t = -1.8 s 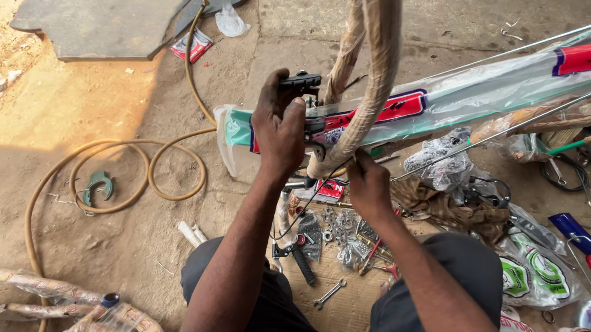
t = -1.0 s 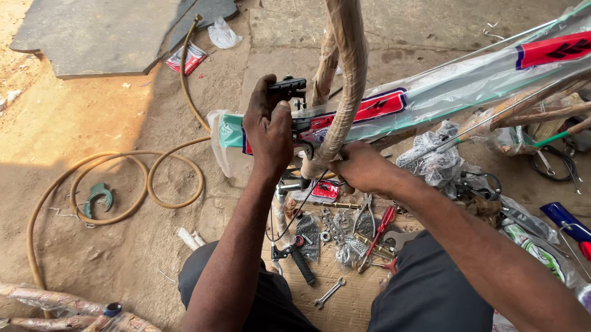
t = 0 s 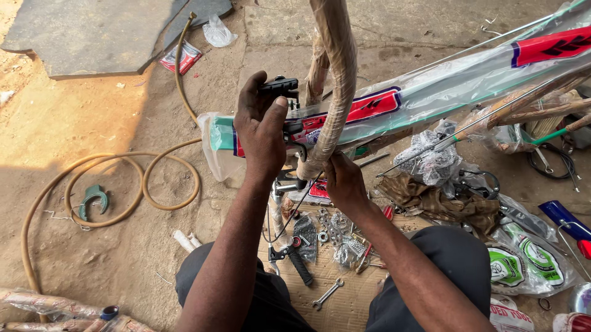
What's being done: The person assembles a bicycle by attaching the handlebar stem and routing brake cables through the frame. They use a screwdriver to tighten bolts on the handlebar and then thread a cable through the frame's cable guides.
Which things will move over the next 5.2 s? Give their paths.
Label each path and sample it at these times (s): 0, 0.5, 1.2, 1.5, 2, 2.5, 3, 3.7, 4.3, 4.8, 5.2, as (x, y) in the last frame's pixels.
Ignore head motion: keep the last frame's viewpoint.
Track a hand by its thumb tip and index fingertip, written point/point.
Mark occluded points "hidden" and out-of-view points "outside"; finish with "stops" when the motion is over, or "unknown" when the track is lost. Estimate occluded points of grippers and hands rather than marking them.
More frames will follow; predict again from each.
teal bicycle frame in wrapping: (420, 124) (424, 126) (418, 126) (419, 128) (421, 125) (430, 123) (415, 123) (402, 130) (399, 142) (414, 130) (411, 124)
small steel spanner: (335, 159) (335, 159) (334, 161) (333, 162) (332, 163) (369, 195) hidden hidden hidden hidden hidden
left hand: (281, 102)/(264, 74) (278, 108)/(266, 75) (273, 105)/(257, 76) (272, 104)/(258, 74) (273, 109)/(262, 75) (299, 152)/(284, 136) (305, 171)/(287, 168) (313, 162)/(304, 165) (306, 187)/(291, 179) (315, 164)/(301, 160) (309, 165)/(300, 161)
right hand: (327, 161)/(325, 152) (337, 168)/(336, 171) (322, 161)/(324, 146) (325, 159)/(322, 149) (327, 170)/(324, 166) (376, 206)/(365, 197) (447, 121)/(448, 115) (401, 140)/(402, 134) (324, 191)/(326, 188) (400, 183)/(393, 180) (457, 89)/(449, 96)

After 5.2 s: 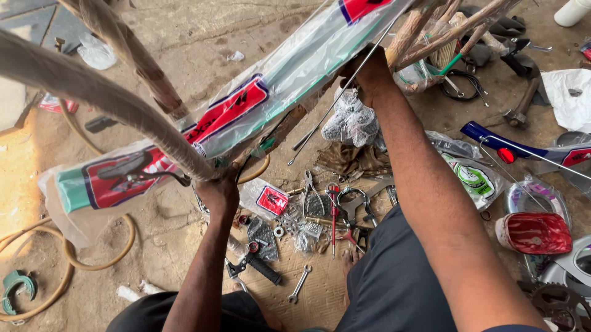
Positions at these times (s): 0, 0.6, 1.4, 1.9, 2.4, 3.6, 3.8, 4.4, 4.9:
teal bicycle frame in wrapping: (319, 92) (313, 89) (224, 75) (224, 63) (214, 69) (237, 108) (239, 104) (250, 96) (249, 89)
small steel spanner: hidden hidden (165, 122) (303, 136) (309, 84) (302, 127) (289, 129) (291, 125) (261, 310)
left hand: (234, 166)/(224, 165) (213, 158)/(203, 159) (35, 193)/outside (4, 171)/outside (272, 147)/(261, 135) (259, 126)/(243, 129) (258, 134)/(233, 131) (262, 129)/(240, 122) (263, 127)/(242, 123)
right hand: (345, 46)/(341, 54) (335, 46)/(338, 44) (153, 136)/(158, 135) (303, 140)/(296, 135) (312, 91)/(308, 87) (312, 137)/(305, 128) (285, 140)/(285, 131) (272, 136)/(286, 117) (287, 292)/(276, 285)

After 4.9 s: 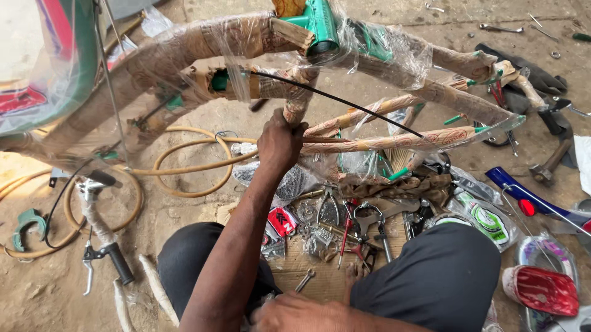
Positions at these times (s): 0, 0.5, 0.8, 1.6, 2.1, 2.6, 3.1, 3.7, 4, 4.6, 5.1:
teal bicycle frame in wrapping: (297, 88) (290, 89) (286, 98) (287, 96) (284, 98) (284, 95) (282, 98) (269, 114) (263, 119) (262, 120) (267, 117)
small steel spanner: (266, 301) (355, 153) (353, 153) (351, 149) (349, 151) hidden hidden (340, 129) stops
short cardboard sleeve: (334, 147) (342, 145) (341, 148) (336, 147) (349, 162) (288, 170) (209, 126) hidden hidden hidden hidden
short cardboard sleeve: (334, 124) (334, 124) (334, 124) (334, 124) (334, 124) (334, 124) (343, 118) (340, 118) (347, 115) (344, 114) (343, 112)
left hand: (305, 126)/(284, 117) (312, 156)/(321, 136) (314, 149)/(316, 144) (309, 155)/(311, 153) (337, 182)/(336, 180) (307, 199)/(300, 200) (317, 142)/(320, 128) (310, 147)/(315, 128) (306, 131)/(311, 128) (312, 118)/(303, 120) (322, 132)/(311, 132)
right hand: (295, 290)/(285, 280) (367, 147)/(359, 137) (365, 150)/(362, 145) (366, 153)/(362, 144) (357, 149)/(360, 145) (362, 151)/(361, 147) (359, 131)/(350, 113) (349, 137)/(355, 132) (348, 140)/(350, 127) (347, 133)/(350, 117) (349, 134)/(350, 125)

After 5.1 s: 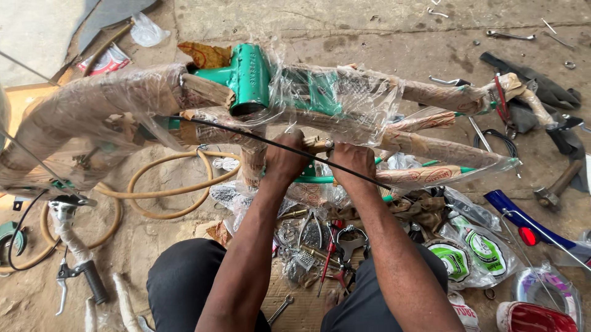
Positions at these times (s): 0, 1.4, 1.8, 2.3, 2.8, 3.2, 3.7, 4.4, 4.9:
teal bicycle frame in wrapping: (254, 131) (263, 114) (259, 118) (219, 114) (231, 116) (234, 119) (258, 142) (256, 120) (251, 116)
small steel spanner: (330, 145) (432, 88) (383, 104) (381, 115) (379, 123) (377, 130) (360, 125) (330, 116) (328, 111)
clear plastic wrap: (346, 101) (370, 92) (332, 89) (271, 147) (330, 234) stops
long brown cardboard sleeve: hidden hidden hidden (347, 112) (347, 112) (345, 115) (338, 116) (281, 140) (281, 140)
clear plastic strip: hidden hidden hidden hidden (285, 59) (285, 59) (285, 79) (286, 106) (273, 100)
left hand: (311, 148)/(299, 147) outside (266, 4)/outside (275, 5)/outside (318, 99)/(327, 88) (303, 112)/(320, 78) (288, 80)/(281, 84) (288, 160)/(276, 159) (304, 125)/(295, 128)
right hand: (339, 151)/(341, 141) (410, 83)/(410, 73) (367, 67)/(356, 57) (264, 207)/(245, 193) (344, 180)/(340, 168) (355, 128)/(364, 101) (341, 125)/(366, 93) (314, 102)/(308, 83) (302, 96)/(311, 73)

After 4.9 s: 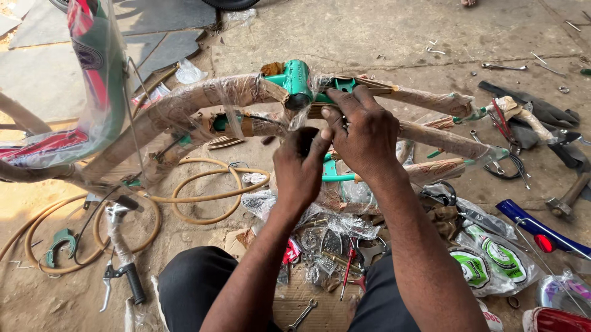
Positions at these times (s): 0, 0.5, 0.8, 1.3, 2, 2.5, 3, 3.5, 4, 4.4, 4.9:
teal bicycle frame in wrapping: (286, 124) (281, 131) (290, 128) (293, 132) (292, 140) (295, 125) (295, 141) (296, 130) (293, 129) (289, 139) (285, 149)
small steel spanner: (345, 122) (359, 106) (358, 91) (356, 65) hidden hidden hidden hidden hidden hidden hidden
long brown cardboard sleeve: (319, 112) (319, 112) (319, 112) (319, 112) (319, 112) (361, 114) (343, 135) (307, 162) (363, 148) (370, 148) (377, 160)
long brown cardboard sleeve: (371, 86) (371, 86) (371, 86) (371, 86) (371, 86) (371, 86) (371, 86) (371, 86) (371, 86) (355, 82) (363, 91)
clear plastic strip: (303, 113) (316, 83) (293, 118) (324, 85) (353, 119) (371, 140) (382, 147) (448, 182) (397, 128) (393, 132) (388, 130)
left hand: (326, 132)/(319, 138) (308, 91)/(299, 99) (287, 42)/(283, 34) (293, 53)/(287, 59) (297, 61)/(289, 56) (346, 108)/(351, 117) (357, 160)/(352, 152) (337, 178)/(317, 163) (355, 110)/(355, 112) (378, 110)/(369, 123) (353, 111)/(355, 109)
right hand: (325, 110)/(332, 93) (330, 93)/(332, 78) (324, 81)/(303, 73) (330, 64)/(328, 64) (305, 250)/(285, 243) (385, 142)/(395, 103) (379, 137)/(382, 119) (365, 153)/(371, 107) (396, 96)/(374, 70) (382, 103)/(368, 80) (382, 96)/(378, 90)

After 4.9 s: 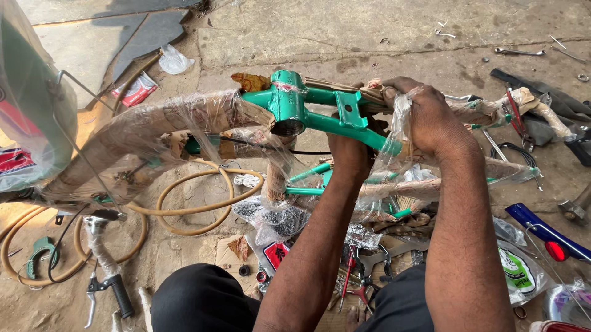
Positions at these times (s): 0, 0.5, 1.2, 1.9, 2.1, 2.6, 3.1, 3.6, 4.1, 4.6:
teal bicycle frame in wrapping: (280, 148) (284, 145) (285, 130) (294, 129) stops
long brown cardboard sleeve: (384, 176) (390, 183) (282, 284) (234, 330) (232, 330) hidden hidden hidden hidden hidden
long brown cardboard sleeve: (369, 96) (396, 186) (286, 303) outside outside hidden hidden hidden hidden hidden
clear plastic strip: (395, 134) (387, 145) (275, 218) (247, 283) (214, 294) hidden hidden hidden hidden hidden
left hand: (355, 109)/(357, 106) (359, 134)/(372, 140) (283, 229)/(302, 231) (237, 251)/(246, 233) (248, 258)/(251, 254) outside/(20, 322) (340, 248)/(342, 214) (451, 291)/(459, 275) (459, 285)/(465, 262) (450, 279)/(452, 265)
right hand: (389, 94)/(384, 86) (389, 92)/(391, 84) (301, 202)/(290, 177) (243, 253)/(232, 211) (237, 256)/(226, 216) (233, 239)/(217, 225) (357, 228)/(345, 202) (490, 285)/(478, 259) (576, 309)/(582, 277) outside

